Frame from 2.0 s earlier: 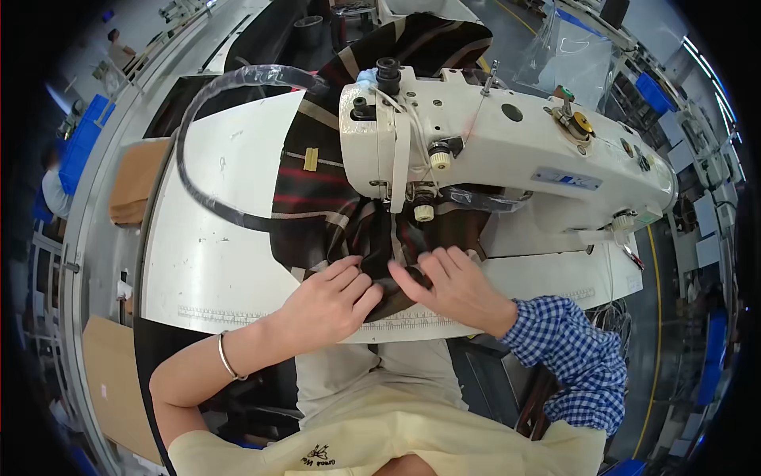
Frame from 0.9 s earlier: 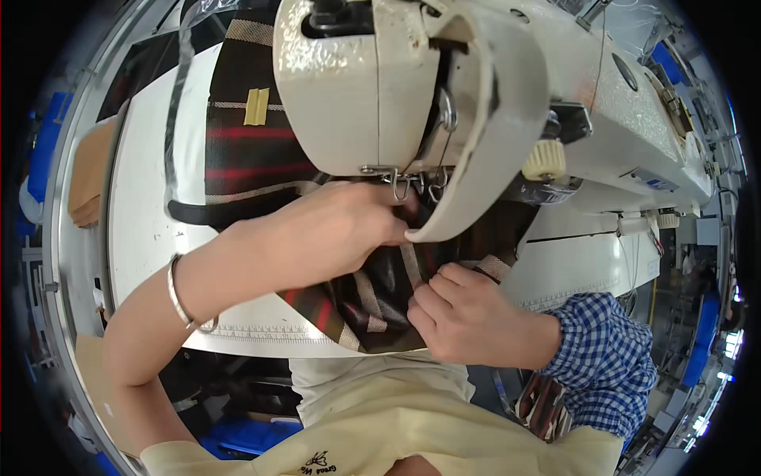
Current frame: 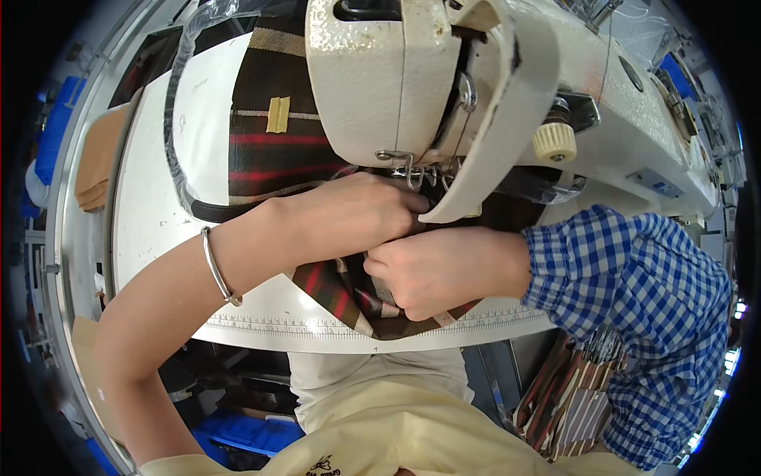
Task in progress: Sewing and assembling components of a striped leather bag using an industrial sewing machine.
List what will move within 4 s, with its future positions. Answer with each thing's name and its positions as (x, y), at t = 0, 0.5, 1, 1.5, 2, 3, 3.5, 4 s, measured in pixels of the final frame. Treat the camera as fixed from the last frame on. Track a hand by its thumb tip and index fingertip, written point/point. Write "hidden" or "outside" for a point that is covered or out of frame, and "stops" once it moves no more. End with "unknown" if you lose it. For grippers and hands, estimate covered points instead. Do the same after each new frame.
brown striped leather bag with straps: (319, 167) (355, 188) (354, 184) (348, 191) (356, 190) (331, 159) (372, 184) (380, 198)
left hand: (386, 232)/(392, 228) (360, 260)/(397, 224) (381, 270)/(400, 225) (383, 275)/(392, 231) (387, 273)/(403, 228) (390, 234)/(398, 200) (361, 314)/(375, 236) (322, 346)/(342, 313)
right hand: (426, 277)/(423, 266) (434, 299)/(424, 266) (428, 302)/(415, 262) (427, 295)/(413, 250) (432, 292)/(420, 249) (464, 268)/(451, 206) (494, 298)/(486, 259) (442, 329)/(430, 311)

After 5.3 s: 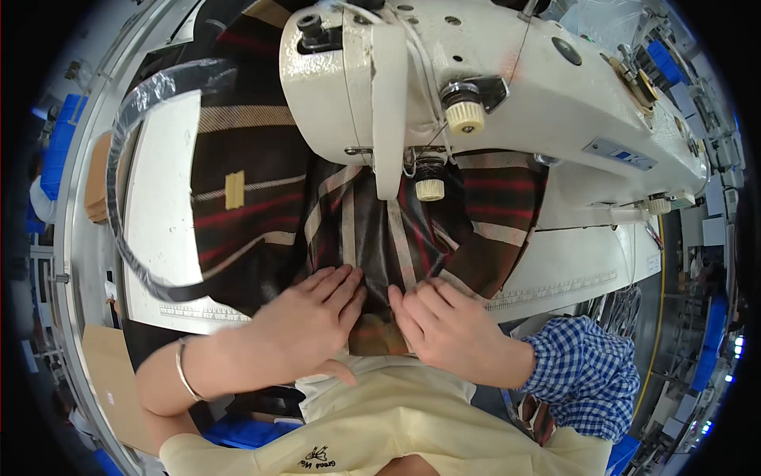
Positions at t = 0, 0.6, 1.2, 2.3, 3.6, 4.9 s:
brown striped leather bag with straps: (363, 202) (339, 178) (341, 182) (352, 190) (305, 170) (348, 189)
left hand: (347, 332)/(347, 296) (361, 237)/(380, 239) (374, 248)/(386, 235) (361, 271)/(385, 228) (351, 227)/(366, 190) (335, 316)/(346, 277)
right hand: (422, 324)/(411, 297) (408, 302)/(406, 284) (417, 297)/(409, 265) (410, 334)/(397, 267) (424, 284)/(390, 217) (411, 301)/(398, 279)

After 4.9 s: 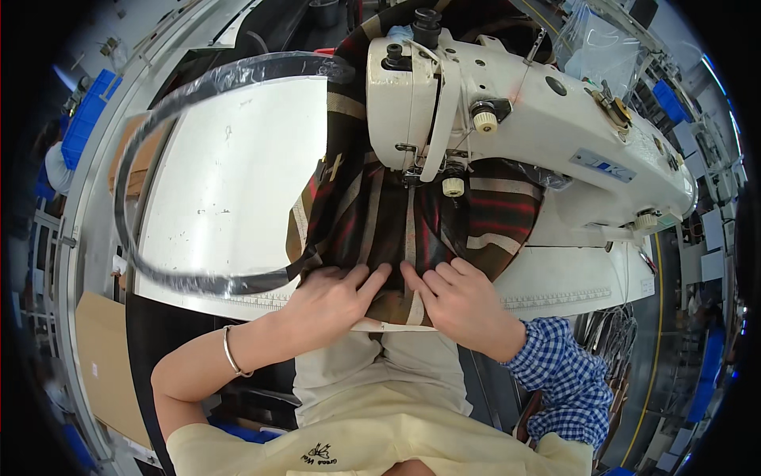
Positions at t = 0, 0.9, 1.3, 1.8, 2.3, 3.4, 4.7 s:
brown striped leather bag with straps: (386, 196) (395, 196) (390, 196) (384, 199) (391, 212) (378, 183) (400, 201)
left hand: (359, 311)/(375, 273) (355, 284)/(363, 276) (358, 297)/(366, 278) (334, 309)/(313, 238) (350, 319)/(350, 308) (391, 242)/(402, 242) (396, 270)/(419, 236)
right hand: (432, 301)/(422, 280) (517, 198)/(486, 184) (510, 214)/(496, 199) (437, 317)/(423, 285) (434, 322)/(423, 294) (417, 326)/(421, 300) (434, 325)/(430, 264)

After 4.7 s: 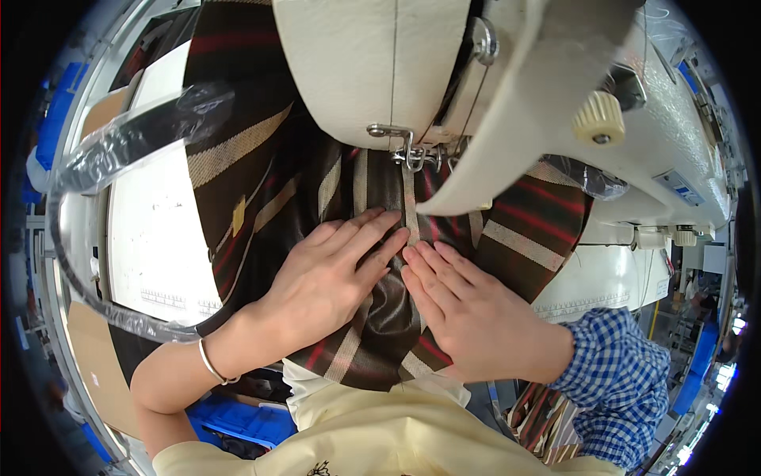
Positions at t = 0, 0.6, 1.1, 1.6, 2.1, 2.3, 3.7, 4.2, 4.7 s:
brown striped leather bag with straps: (375, 184) (375, 186) (364, 178) (318, 151) (414, 200) (406, 191) (378, 180) (377, 194) (355, 155)
left hand: (372, 274)/(401, 233) (365, 278)/(403, 235) (365, 254)/(400, 216) (369, 223)/(398, 187) (360, 214)/(398, 180) (361, 214)/(399, 179) (342, 314)/(352, 295) (358, 330)/(357, 326) (366, 240)/(390, 236)
right hand: (418, 352)/(416, 271) (427, 330)/(415, 273) (428, 316)/(414, 253) (431, 285)/(412, 226) (506, 209)/(525, 165) (503, 182)/(519, 160) (436, 304)/(435, 300) (435, 331)/(435, 317) (430, 329)/(431, 317)

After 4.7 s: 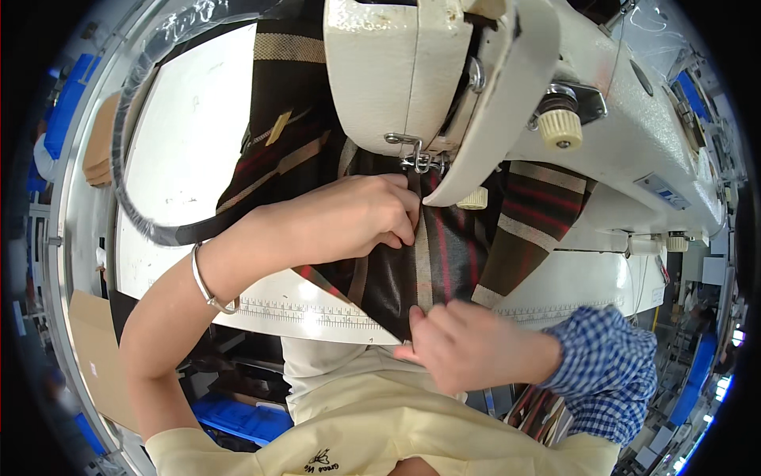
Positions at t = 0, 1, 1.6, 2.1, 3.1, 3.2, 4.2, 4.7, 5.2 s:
brown striped leather bag with straps: (369, 163) (374, 157) (390, 170) (398, 206) (387, 194) (381, 190) (450, 194) (449, 183) (451, 182)
left hand: (377, 244)/(400, 241) (401, 225)/(414, 227) (404, 237)/(421, 224) (403, 288)/(422, 242) (414, 276)/(429, 223) (415, 270)/(432, 218) (421, 298)/(439, 268) (436, 307)/(458, 278) (438, 325)/(471, 288)
right hand: (437, 331)/(439, 319) (444, 269)/(430, 255) (444, 284)/(436, 261) (447, 333)/(435, 284) (459, 321)/(447, 272) (461, 317)/(448, 269) (494, 310)/(486, 286) (495, 319)/(490, 291) (497, 326)/(498, 304)

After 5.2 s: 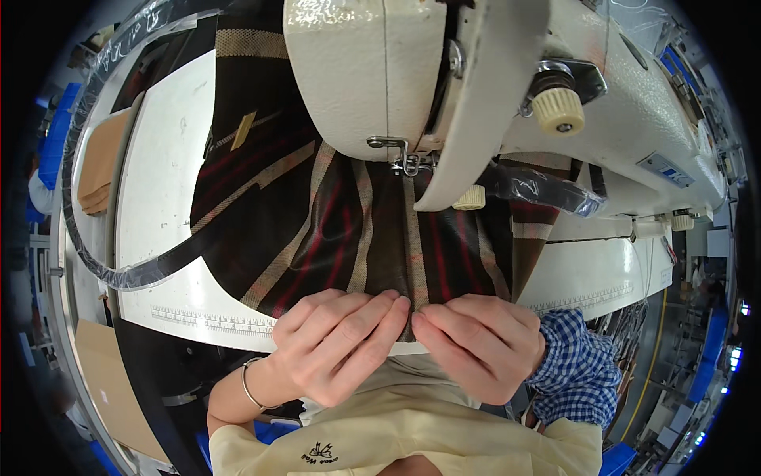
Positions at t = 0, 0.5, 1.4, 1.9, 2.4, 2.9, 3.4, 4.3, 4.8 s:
brown striped leather bag with straps: (378, 190) (377, 191) (347, 182) (364, 203) (365, 200) (317, 192) (306, 192) (297, 180) (277, 148)
left hand: (374, 332)/(397, 301) (386, 326)/(395, 304) (369, 272)/(376, 253) (370, 309)/(390, 268) (372, 288)/(384, 247) (363, 260)/(372, 219) (342, 266)/(366, 224) (332, 260)/(359, 221) (329, 246)/(363, 207)
right hand: (433, 334)/(428, 316) (433, 327)/(427, 314) (408, 353)/(398, 332) (412, 353)/(408, 328) (414, 343)/(406, 312) (410, 321)/(399, 288) (408, 285)/(393, 259) (408, 266)/(393, 226) (400, 256)/(392, 214)

